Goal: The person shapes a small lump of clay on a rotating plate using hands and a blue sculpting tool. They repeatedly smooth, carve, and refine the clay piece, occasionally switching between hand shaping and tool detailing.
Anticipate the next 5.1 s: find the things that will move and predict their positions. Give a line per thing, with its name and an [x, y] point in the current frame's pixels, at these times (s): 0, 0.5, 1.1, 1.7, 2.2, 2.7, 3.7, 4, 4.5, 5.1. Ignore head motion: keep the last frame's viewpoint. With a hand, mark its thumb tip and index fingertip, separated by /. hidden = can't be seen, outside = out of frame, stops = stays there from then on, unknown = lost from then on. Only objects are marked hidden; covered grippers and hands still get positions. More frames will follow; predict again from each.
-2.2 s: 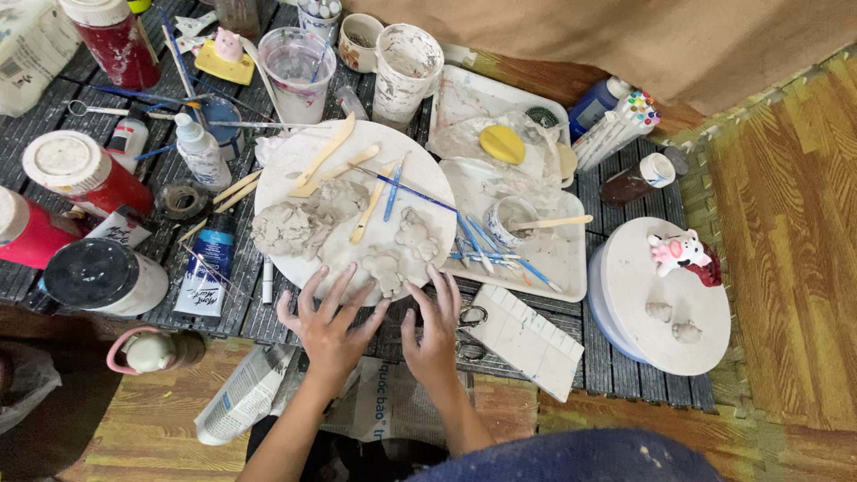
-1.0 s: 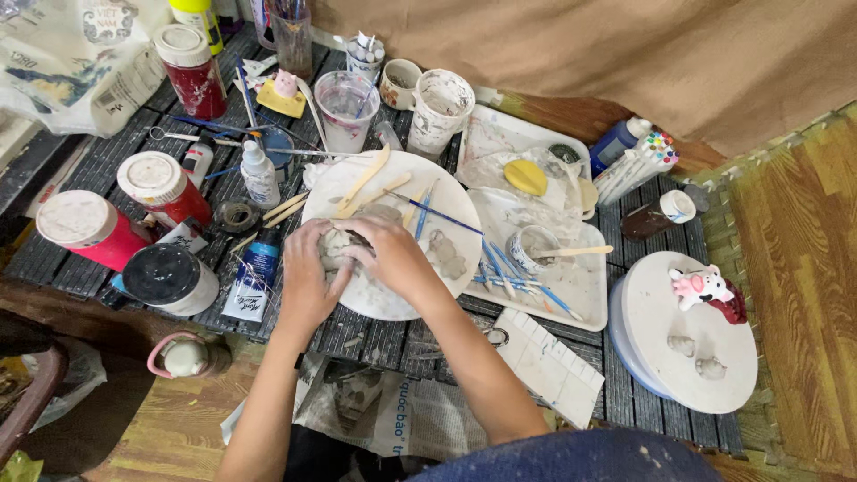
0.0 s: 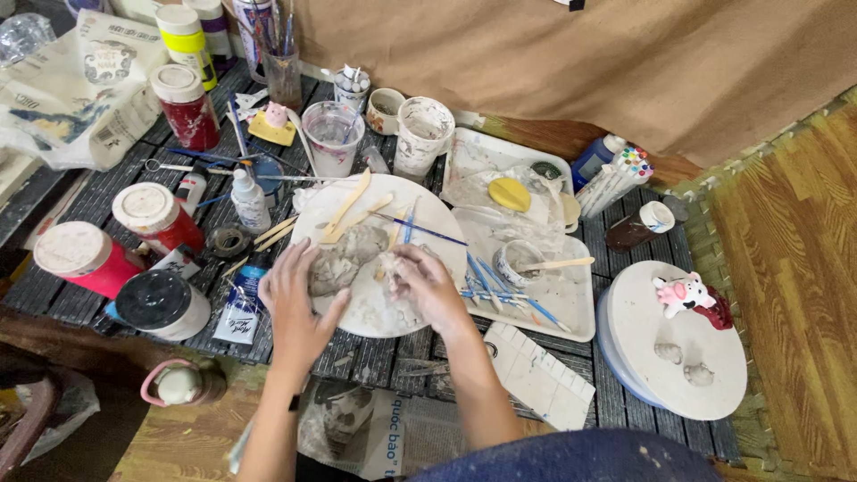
small piece of grey clay: [398, 272] [368, 317] [374, 341] [398, 345] [417, 348] [418, 349] [456, 340] [464, 340] [516, 341] [479, 340]
left hand: [346, 295]/[313, 255] [330, 275]/[381, 259] [344, 309]/[388, 298] [375, 345]/[408, 296] [412, 344]/[424, 325] [388, 343]/[411, 312] [332, 368]/[340, 352] [348, 320]/[350, 310] [522, 244]/[529, 244] [474, 354]/[478, 326]
right hand: [399, 264]/[392, 252] [377, 341]/[378, 307] [384, 366]/[386, 331] [418, 363]/[415, 296] [416, 339]/[422, 308] [423, 357]/[422, 343] [453, 342]/[458, 330] [460, 340]/[463, 326] [513, 342]/[519, 331] [484, 335]/[480, 326]

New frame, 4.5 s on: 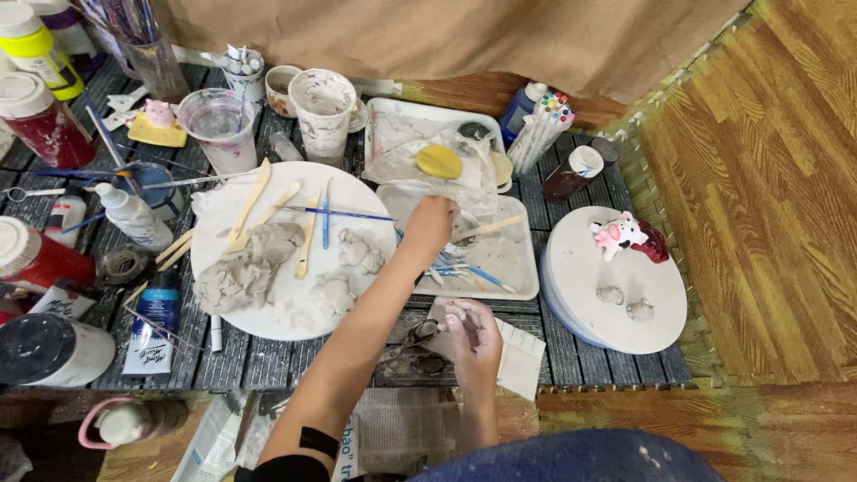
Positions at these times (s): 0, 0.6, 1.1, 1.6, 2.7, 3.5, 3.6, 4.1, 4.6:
small piece of grey clay: [455, 313] [414, 321] [357, 348] [348, 354] [350, 351] [353, 347] [353, 352] [376, 335] [373, 332]
left hand: [451, 210]/[459, 210] [405, 340]/[405, 309] [343, 362]/[344, 339] [343, 365]/[339, 343] [344, 360]/[336, 342] [338, 359]/[341, 345] [337, 360]/[339, 347] [277, 320]/[274, 307] [319, 349]/[313, 331]
right hand: [452, 315]/[457, 302] [423, 314]/[418, 305] [363, 353]/[365, 340] [359, 355]/[358, 345] [360, 345]/[359, 343] [353, 358]/[353, 344] [351, 360]/[357, 351] [375, 336]/[372, 319] [373, 336]/[368, 327]

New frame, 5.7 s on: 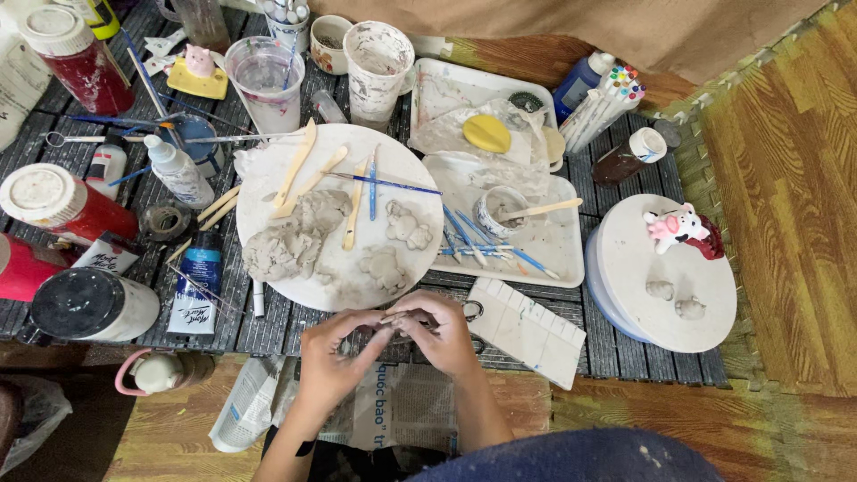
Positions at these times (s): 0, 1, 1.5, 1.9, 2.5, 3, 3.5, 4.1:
small piece of grey clay: [392, 320] [389, 313] [422, 290] [396, 290] [385, 305] [384, 307] [399, 278] [386, 280]
left hand: [384, 331]/[380, 316] [376, 316]/[376, 298] [318, 292]/[319, 271] [367, 312]/[361, 295] [377, 316]/[374, 299] [376, 312]/[372, 300] [365, 305]/[363, 289] [380, 296]/[374, 277]
right hand: [399, 320]/[395, 309] [400, 311]/[397, 304] [424, 285]/[419, 273] [399, 295]/[398, 284] [392, 311]/[392, 301] [392, 317]/[390, 299] [401, 280]/[404, 273] [398, 282]/[394, 272]

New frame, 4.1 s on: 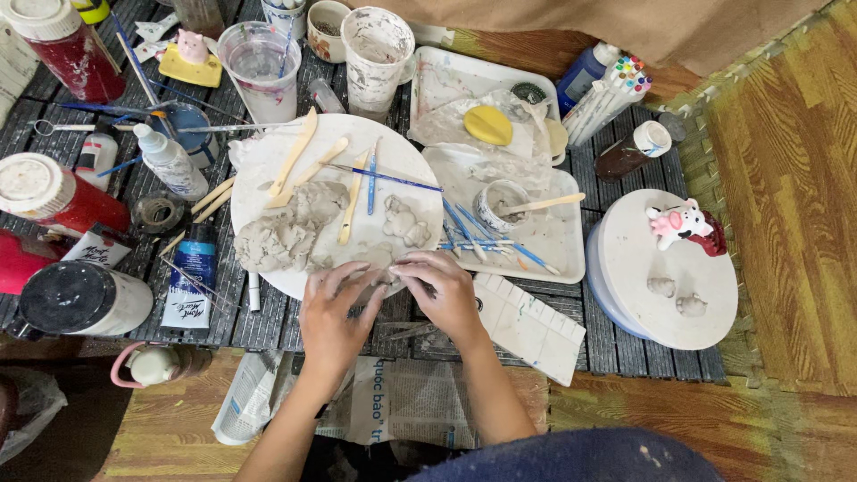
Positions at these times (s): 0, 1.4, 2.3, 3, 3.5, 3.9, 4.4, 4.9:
small piece of grey clay: [387, 274] [336, 280] stops
light blue sculpting tool: [372, 181] [375, 179] [436, 253] [428, 257] [439, 253] [433, 248] [438, 246] [424, 249]
left hand: [381, 291]/[375, 271] [335, 292]/[333, 273] stops
right hand: [400, 277]/[396, 267] [386, 186]/[375, 180] [426, 254]/[442, 242] [422, 256]/[434, 247] [431, 249]/[443, 245] [424, 244]/[437, 236] [426, 245]/[438, 238] [419, 246]/[427, 238]

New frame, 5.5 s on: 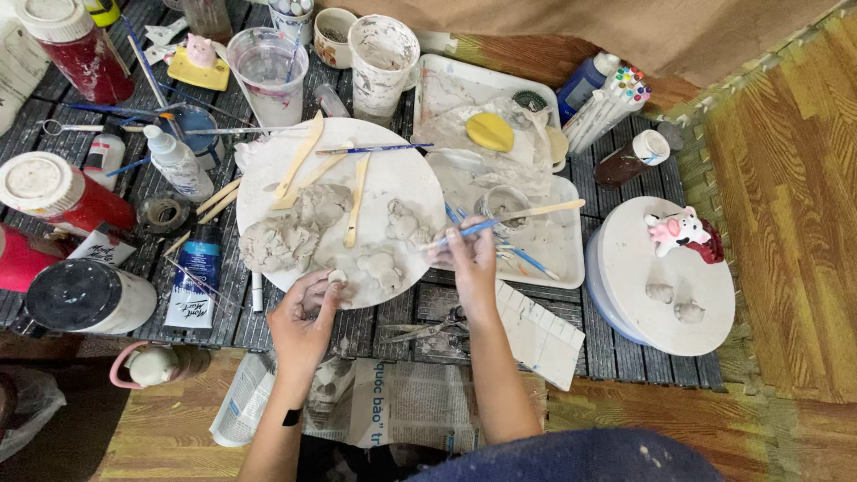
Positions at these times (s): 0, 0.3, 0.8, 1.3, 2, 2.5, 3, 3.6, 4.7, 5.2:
small piece of grey clay: [336, 277] [328, 284] [345, 278] [380, 280] [379, 278] [390, 291] [330, 271] [364, 291] [352, 287] [351, 287]
light blue sculpting tool: [459, 234] [422, 199] [373, 217] stops
dark blue paintbrush: [378, 149] [378, 149] [378, 149] [378, 149] [378, 149] [378, 149] [378, 149] [378, 149] [439, 244] [448, 244]
left hand: [335, 289]/[329, 271] [329, 291]/[324, 277] [342, 291]/[339, 275] [373, 299]/[368, 278] [366, 293]/[365, 275] [380, 303]/[376, 285] [333, 279]/[323, 263] [366, 300]/[365, 283] [351, 297]/[349, 283] [350, 297]/[347, 282]
right hand: [450, 232]/[457, 226] [411, 194]/[411, 185] [385, 218]/[379, 203] [392, 281]/[389, 269] [390, 282]/[390, 270] [399, 294]/[395, 279] [416, 287]/[417, 276] [400, 273]/[392, 259] [483, 211]/[474, 215] [491, 212]/[482, 213]

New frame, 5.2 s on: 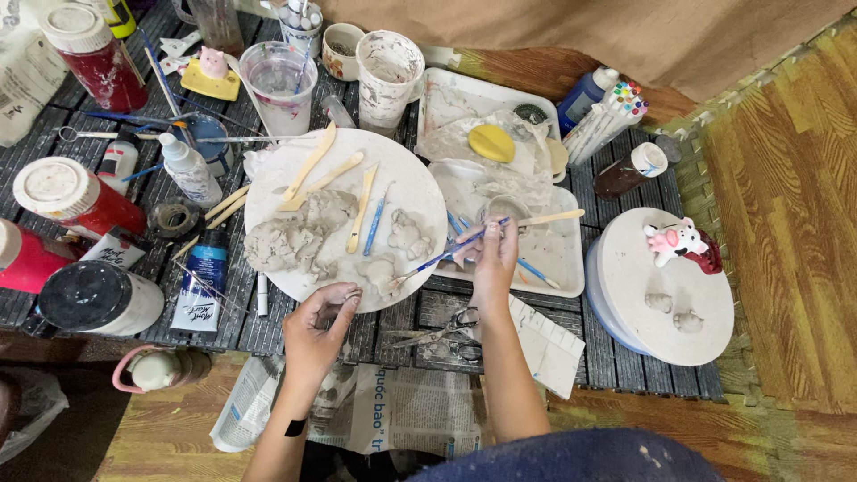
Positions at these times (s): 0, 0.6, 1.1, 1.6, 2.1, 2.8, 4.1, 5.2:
small piece of grey clay: [354, 292] [349, 292] [370, 286] [380, 282] [382, 288] [381, 291] [388, 294] [392, 292]
dark blue paintbrush: [451, 250] [509, 227] [477, 207] [428, 201] stops
left hand: [353, 301]/[350, 287] [350, 299]/[346, 282] [366, 295]/[370, 279] [384, 287]/[379, 280] [363, 289]/[363, 276] [371, 299]/[371, 284] [389, 311]/[382, 295] [390, 309]/[375, 293]
right hand: [493, 220]/[484, 221] [537, 223]/[531, 215] [484, 225]/[479, 221] [436, 246]/[430, 240] [398, 286]/[400, 275] [397, 285]/[394, 278] [395, 293]/[399, 277] [408, 292]/[403, 281]

